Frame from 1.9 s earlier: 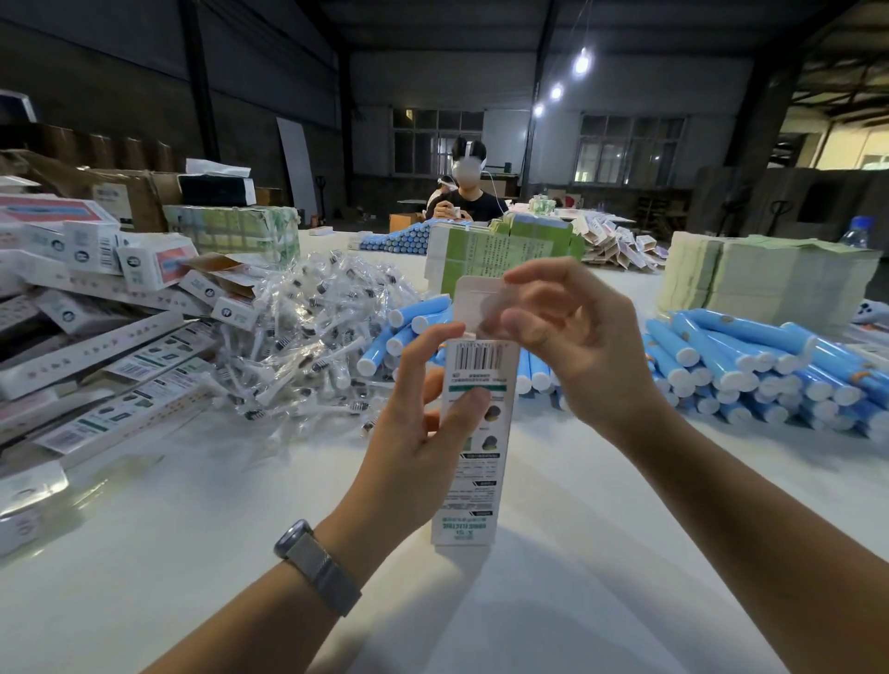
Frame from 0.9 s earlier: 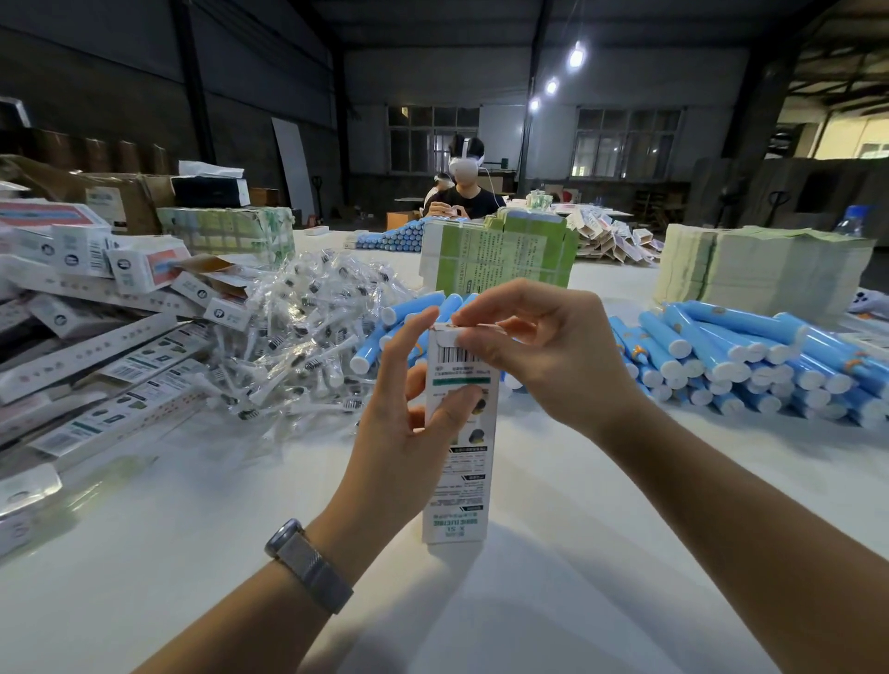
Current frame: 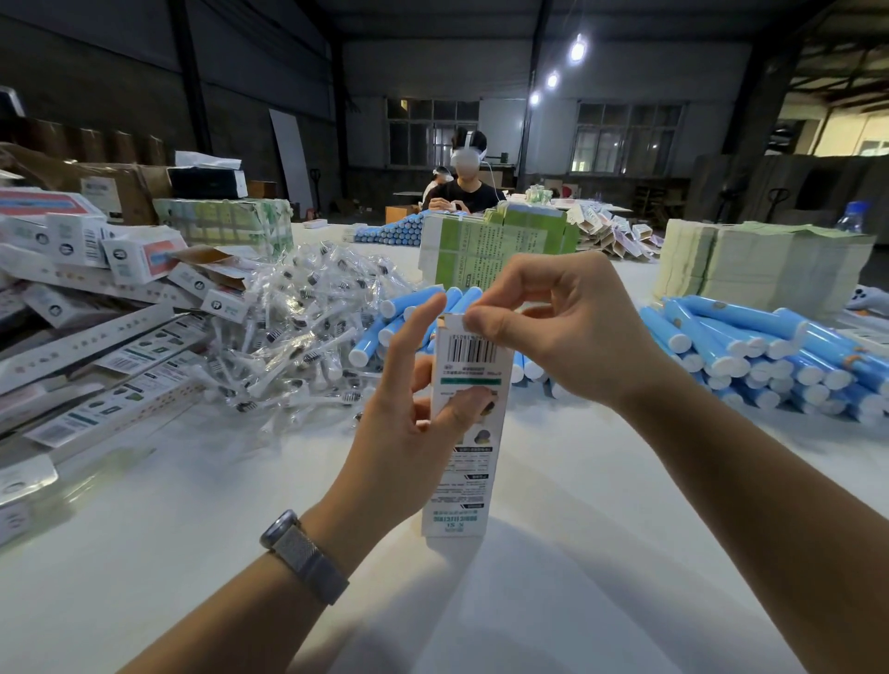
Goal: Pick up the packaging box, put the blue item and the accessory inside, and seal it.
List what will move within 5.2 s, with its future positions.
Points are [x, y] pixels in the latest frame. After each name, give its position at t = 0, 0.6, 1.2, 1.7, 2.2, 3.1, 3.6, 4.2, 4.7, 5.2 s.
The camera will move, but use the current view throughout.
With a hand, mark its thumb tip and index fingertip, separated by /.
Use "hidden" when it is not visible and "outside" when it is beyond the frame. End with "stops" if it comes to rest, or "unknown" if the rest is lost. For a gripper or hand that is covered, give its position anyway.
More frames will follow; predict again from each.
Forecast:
white toothbrush box: [465, 428] [456, 432] hidden hidden outside hidden hidden hidden hidden hidden
white toothbrush box: [21, 493] hidden hidden hidden hidden outside [373, 397] [407, 404] [404, 405] [423, 411]
blue electric toothbrush handle: hidden hidden hidden hidden hidden hidden hidden hidden [538, 368] [539, 188]
left hand: [492, 392]/[449, 296] [459, 382]/[444, 332] unknown
right hand: [463, 312]/[483, 322] [467, 341]/[450, 330] unknown

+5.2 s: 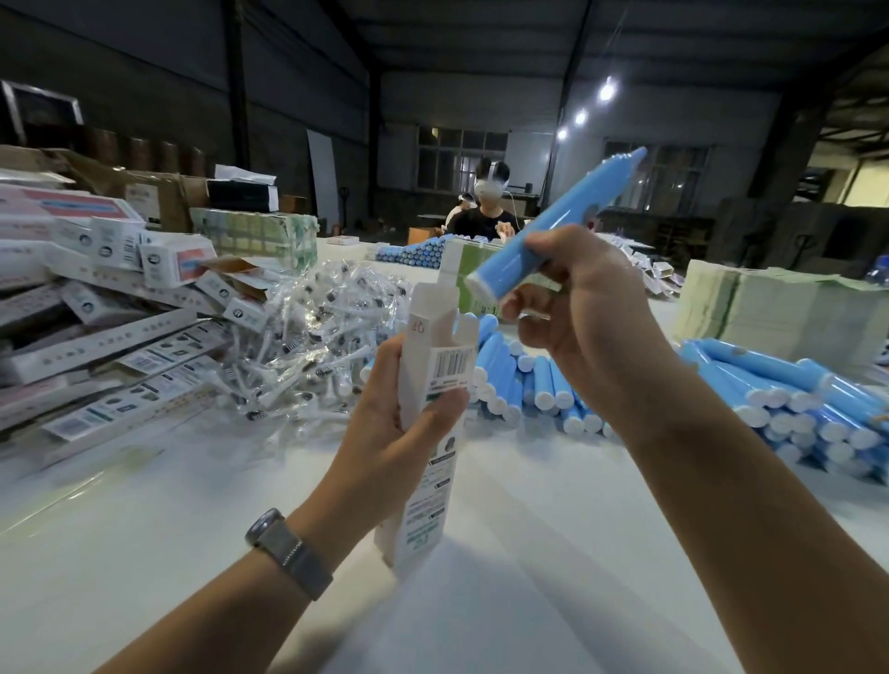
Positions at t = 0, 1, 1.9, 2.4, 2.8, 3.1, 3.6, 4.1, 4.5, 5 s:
white toothbrush box: [428, 438] [326, 360] [413, 402] [409, 404] [424, 438] [422, 450] [430, 455] [430, 454] [432, 454] [443, 454]
left hand: [466, 393]/[452, 355] [336, 339]/[299, 314] [424, 402]/[415, 355] [422, 396]/[407, 353] [434, 382]/[381, 309] [428, 383]/[412, 348] [407, 361]/[409, 332] [417, 362]/[414, 326] [414, 360]/[424, 343] [419, 371]/[423, 345]
right hand: [521, 243]/[512, 247] [380, 420]/[365, 406] [487, 285]/[482, 219] [415, 346]/[414, 346] [421, 356]/[405, 320] [432, 352]/[433, 318] [433, 359]/[442, 312] [435, 359]/[429, 354] [425, 360]/[420, 350] [432, 338]/[432, 341]

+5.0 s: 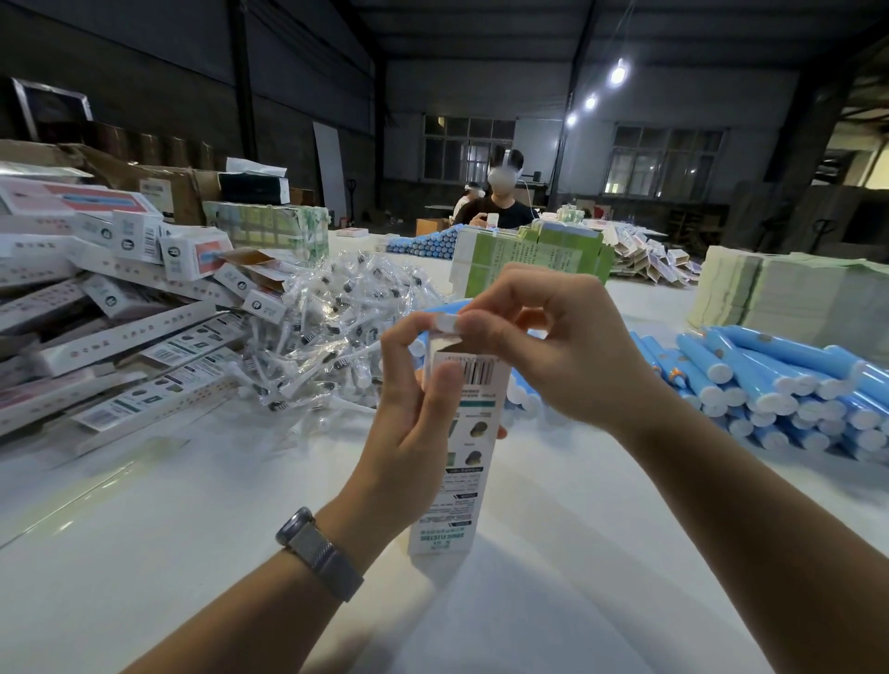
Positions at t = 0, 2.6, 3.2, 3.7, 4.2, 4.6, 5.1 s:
white toothbrush box: [460, 445] outside hidden hidden hidden hidden hidden
white toothbrush box: [156, 396] [156, 396] [156, 396] [146, 404] [254, 352] [456, 354] [443, 409]

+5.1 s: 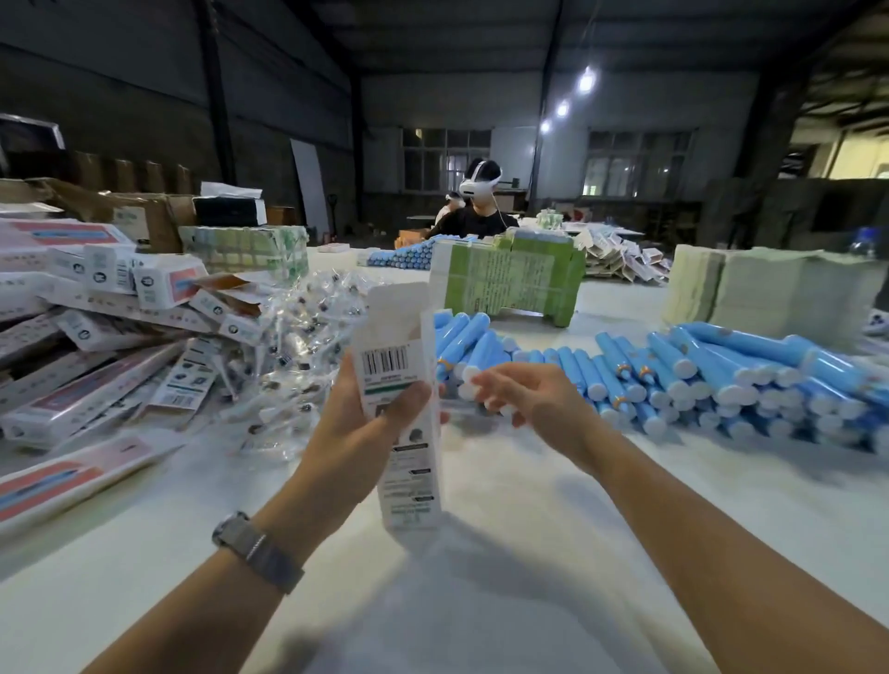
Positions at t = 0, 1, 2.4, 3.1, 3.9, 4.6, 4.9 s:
white toothbrush box: [403, 424] [416, 401] [325, 381] [456, 432] [484, 444] [482, 480] [483, 475]
wrapped white brush head: hidden hidden [370, 408] [489, 334] hidden hidden hidden
left hand: [431, 389]/[409, 358] [433, 384]/[381, 356] [351, 357]/[306, 353] [448, 430]/[444, 394] [433, 394]/[428, 363] [444, 396]/[449, 362] [443, 396]/[444, 360]
right hand: [473, 378]/[470, 390] [456, 299]/[477, 279] [386, 436]/[369, 427] [504, 274]/[500, 230] [463, 350]/[459, 318] [465, 371]/[470, 343] [462, 370]/[474, 282]

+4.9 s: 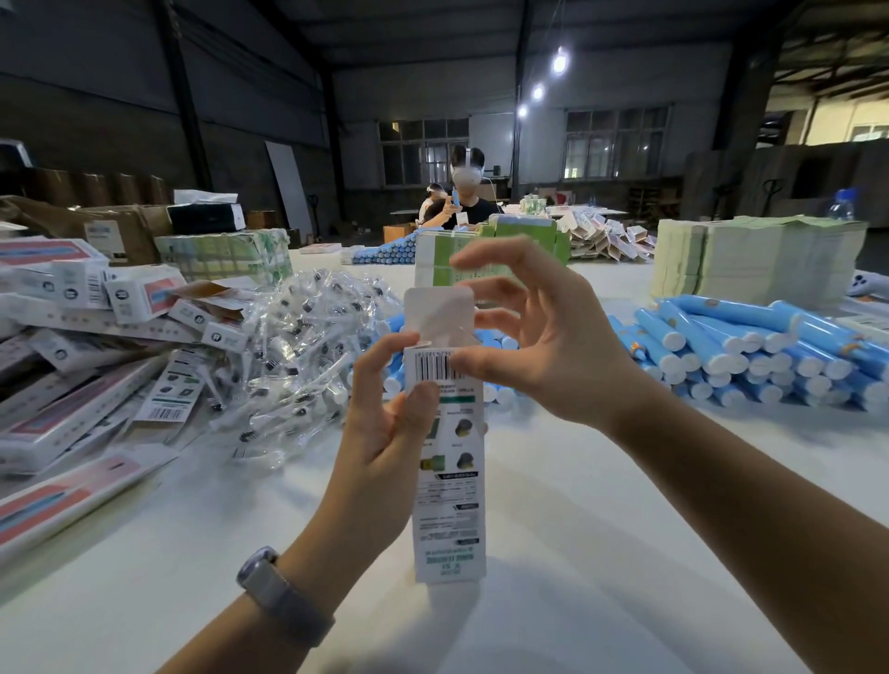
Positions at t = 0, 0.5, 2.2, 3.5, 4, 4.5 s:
white toothbrush box: [447, 461] [459, 462] [512, 462] outside outside outside
right hand: [447, 358]/[452, 267] [436, 344]/[431, 306] [470, 349]/[436, 332] [682, 352]/[648, 322] outside [463, 366]/[448, 367]

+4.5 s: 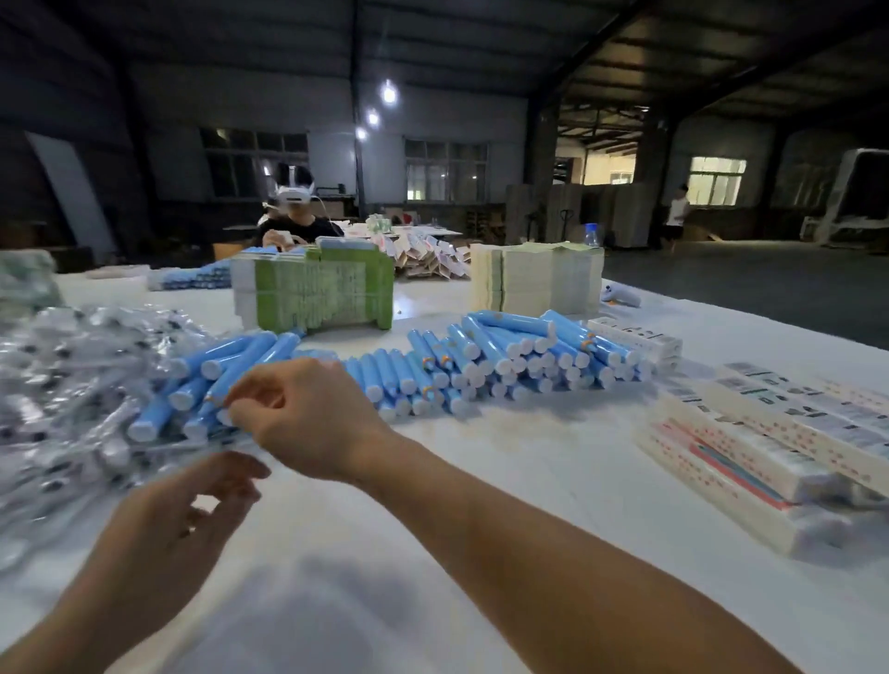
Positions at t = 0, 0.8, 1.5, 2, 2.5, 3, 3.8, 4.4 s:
white toothbrush box: hidden outside [230, 478] [175, 467] [195, 453] [190, 460] [202, 467] [223, 454]
blue electric toothbrush handle: hidden hidden hidden hidden hidden [365, 365] [306, 279] [274, 254]
left hand: [260, 494]/[268, 492] outside [200, 393]/[206, 413] [240, 429]/[181, 412] [272, 453]/[211, 416] [259, 441]/[201, 429] [236, 428]/[206, 425] [263, 430]/[225, 423]
right hand: [240, 405]/[226, 407] [65, 450]/[42, 442] [208, 421]/[180, 385] [234, 432]/[187, 383] [344, 402]/[339, 393] [344, 400]/[350, 366] [300, 258]/[290, 271] [265, 234]/[277, 217]

